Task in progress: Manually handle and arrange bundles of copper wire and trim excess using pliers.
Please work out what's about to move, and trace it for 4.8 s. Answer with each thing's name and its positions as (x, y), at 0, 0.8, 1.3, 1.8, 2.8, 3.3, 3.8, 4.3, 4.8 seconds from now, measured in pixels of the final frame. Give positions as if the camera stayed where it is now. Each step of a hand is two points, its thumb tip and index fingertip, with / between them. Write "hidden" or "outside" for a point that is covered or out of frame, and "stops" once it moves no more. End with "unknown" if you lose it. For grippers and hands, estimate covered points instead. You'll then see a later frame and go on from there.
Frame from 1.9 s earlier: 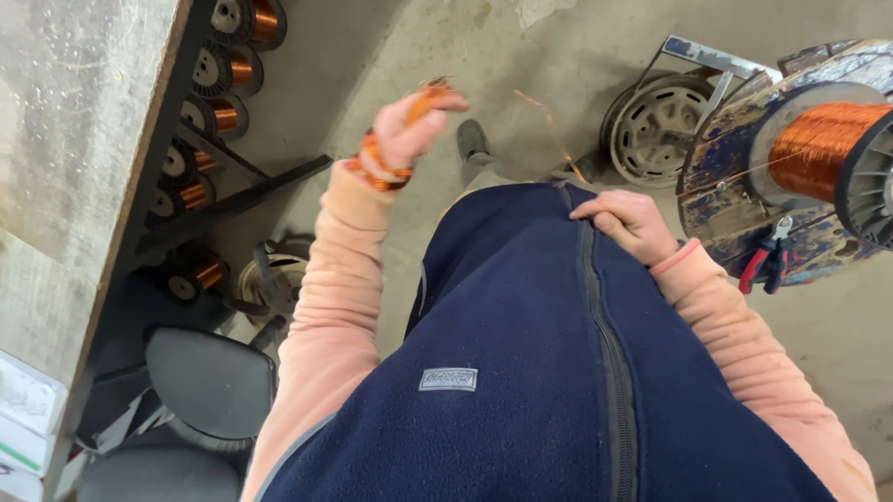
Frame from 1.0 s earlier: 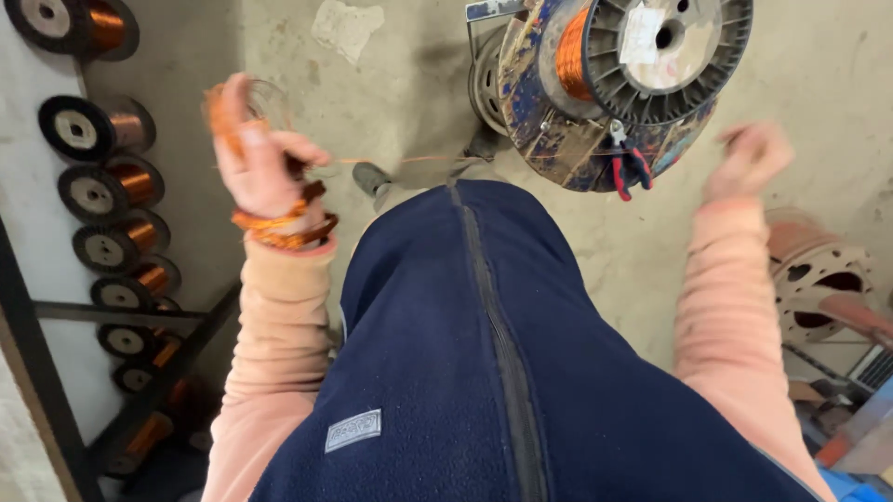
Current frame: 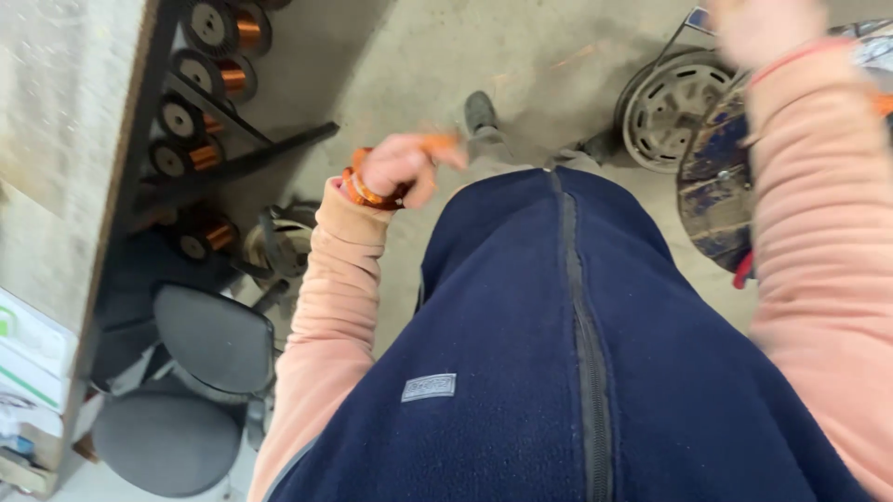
coil of copper wire: (437, 145) outside (584, 160) (424, 67) (505, 80) (555, 102) (551, 103) (530, 104) (530, 100)
left hand: (417, 158)/(454, 170) (528, 14)/outside (570, 184)/(563, 202) (424, 84)/(450, 46) (519, 128)/(548, 104) (584, 138)/(591, 128) (588, 141)/(592, 129) (557, 124)/(560, 125) (564, 137)/(565, 134)

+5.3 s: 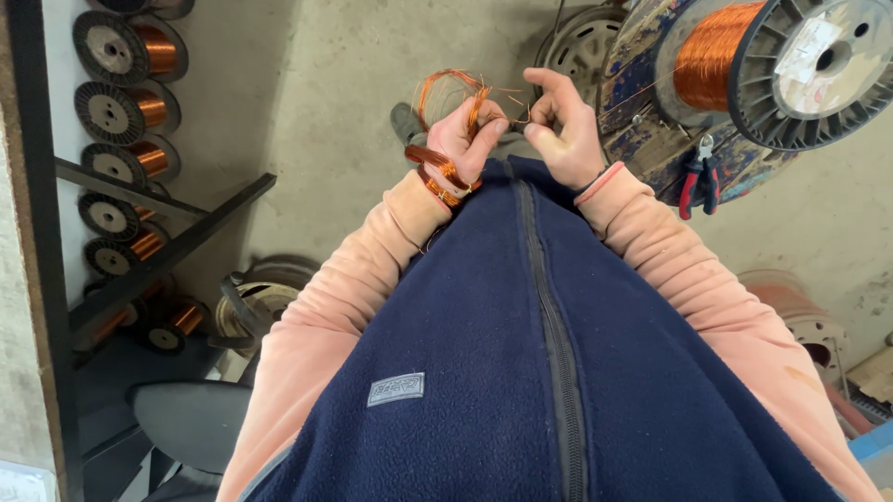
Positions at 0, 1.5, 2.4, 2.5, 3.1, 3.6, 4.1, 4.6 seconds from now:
coil of copper wire: (452, 100) (466, 81) (374, 57) (359, 54) (337, 35) (285, 32) (400, 92) (422, 147)
left hand: (500, 123)/(500, 120) (500, 124)/(501, 112) (385, 67)/(396, 58) (367, 58)/(382, 53) (331, 20)/(348, 28) (241, 17)/(260, 25) (414, 114)/(421, 91) (436, 156)/(435, 152)
right hand: (532, 129)/(531, 76) (523, 123)/(538, 99) (524, 121)/(533, 98) (524, 120)/(533, 98) (522, 131)/(528, 87) (514, 144)/(510, 106) (513, 140)/(509, 117) (511, 148)/(508, 127)

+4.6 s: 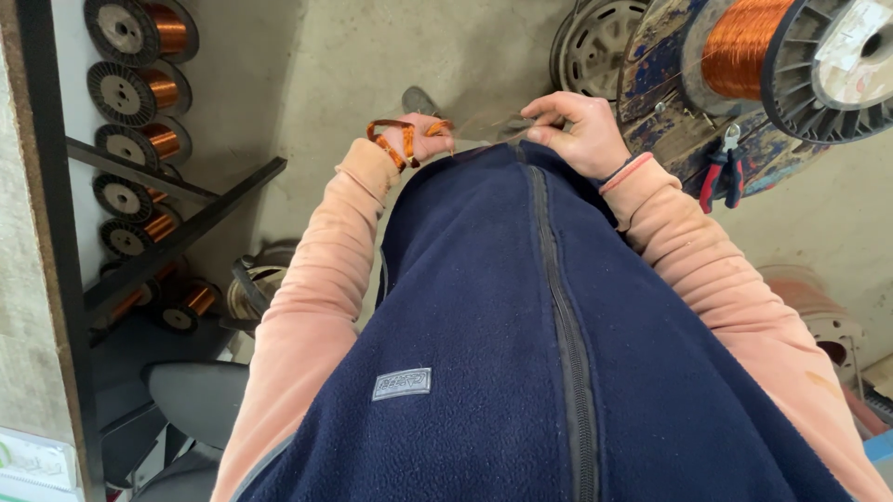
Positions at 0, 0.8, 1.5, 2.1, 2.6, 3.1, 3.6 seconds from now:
coil of copper wire: (437, 130) (418, 65) (314, 46) outside outside outside outside
left hand: (451, 139)/(450, 136) (443, 78)/(450, 79) (336, 53)/(348, 53) (208, 27)/(219, 28) outside outside outside
right hand: (530, 133)/(527, 111) (551, 143)/(531, 111) (538, 137)/(524, 124) (562, 160)/(564, 159) (681, 159)/(679, 174) outside outside

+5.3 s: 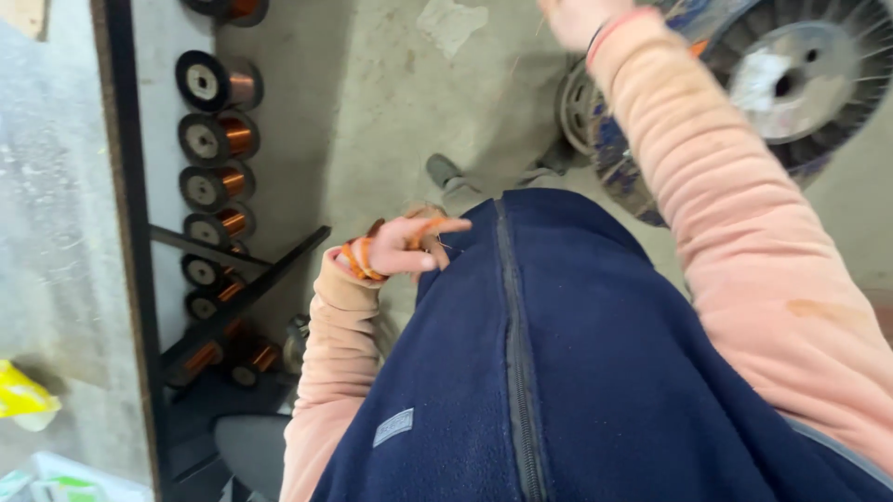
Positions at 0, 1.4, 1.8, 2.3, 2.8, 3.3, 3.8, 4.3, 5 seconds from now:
coil of copper wire: (430, 223) (238, 204) (212, 185) (378, 239) (306, 219) (370, 225) (413, 145) (460, 87) (461, 105)
left hand: (430, 261)/(458, 220) (233, 231)/(229, 167) (234, 172)/(184, 140) (360, 298)/(412, 271) (302, 209)/(282, 184) (390, 249)/(388, 207) (396, 174)/(399, 111) (501, 78)/(431, 46) (492, 92)/(453, 80)

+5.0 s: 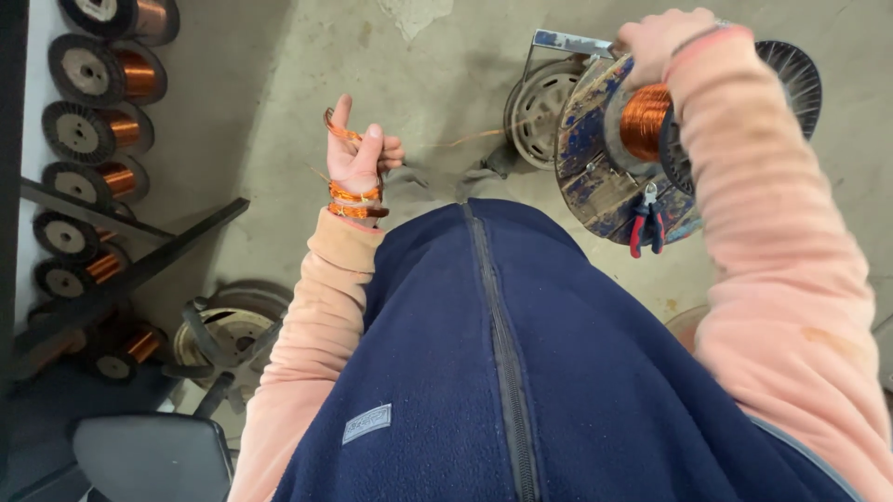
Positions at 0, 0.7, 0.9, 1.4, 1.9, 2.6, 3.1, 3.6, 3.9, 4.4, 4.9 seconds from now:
coil of copper wire: (345, 128) (360, 197) (339, 144) (445, 54) (346, 8) (399, 10) (483, 64) (348, 20) outside (524, 109) (383, 11)
left hand: (376, 126)/(344, 99) (364, 221)/(379, 216) (307, 171)/(347, 156) (466, 94)/(476, 29) (359, 29)/outside (427, 39)/outside (442, 126)/(505, 98) (383, 36)/outside (396, 22)/outside (487, 161)/(549, 102) (423, 62)/outside
right hand: (620, 86)/(621, 54) (475, 243)/(490, 249) (537, 252)/(544, 263) (778, 105)/(749, 120) outside (596, 178)/(603, 186) (866, 76)/(827, 82) outside (565, 108)/(569, 109) (808, 107)/(781, 97) outside

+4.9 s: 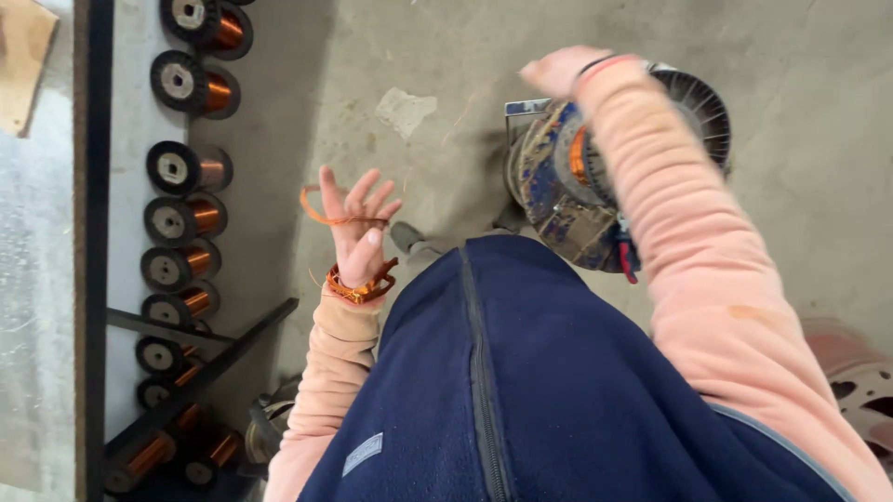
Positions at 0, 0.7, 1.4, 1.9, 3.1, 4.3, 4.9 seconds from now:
coil of copper wire: (339, 209) (435, 258) (329, 218) (419, 245) (245, 147) (320, 160) (426, 201)
left hand: (377, 237)/(329, 169) (419, 295)/(452, 285) (367, 221)/(308, 187) (413, 270)/(437, 246) (254, 161)/(242, 105) (360, 172)/(294, 126) (423, 235)/(443, 220)
right hand: (527, 74)/(546, 83) (717, 224)/(686, 213) (457, 108)/(475, 104) (548, 186)/(544, 183) (433, 91)/(451, 98) (493, 10)/(514, 17) (648, 188)/(631, 191)

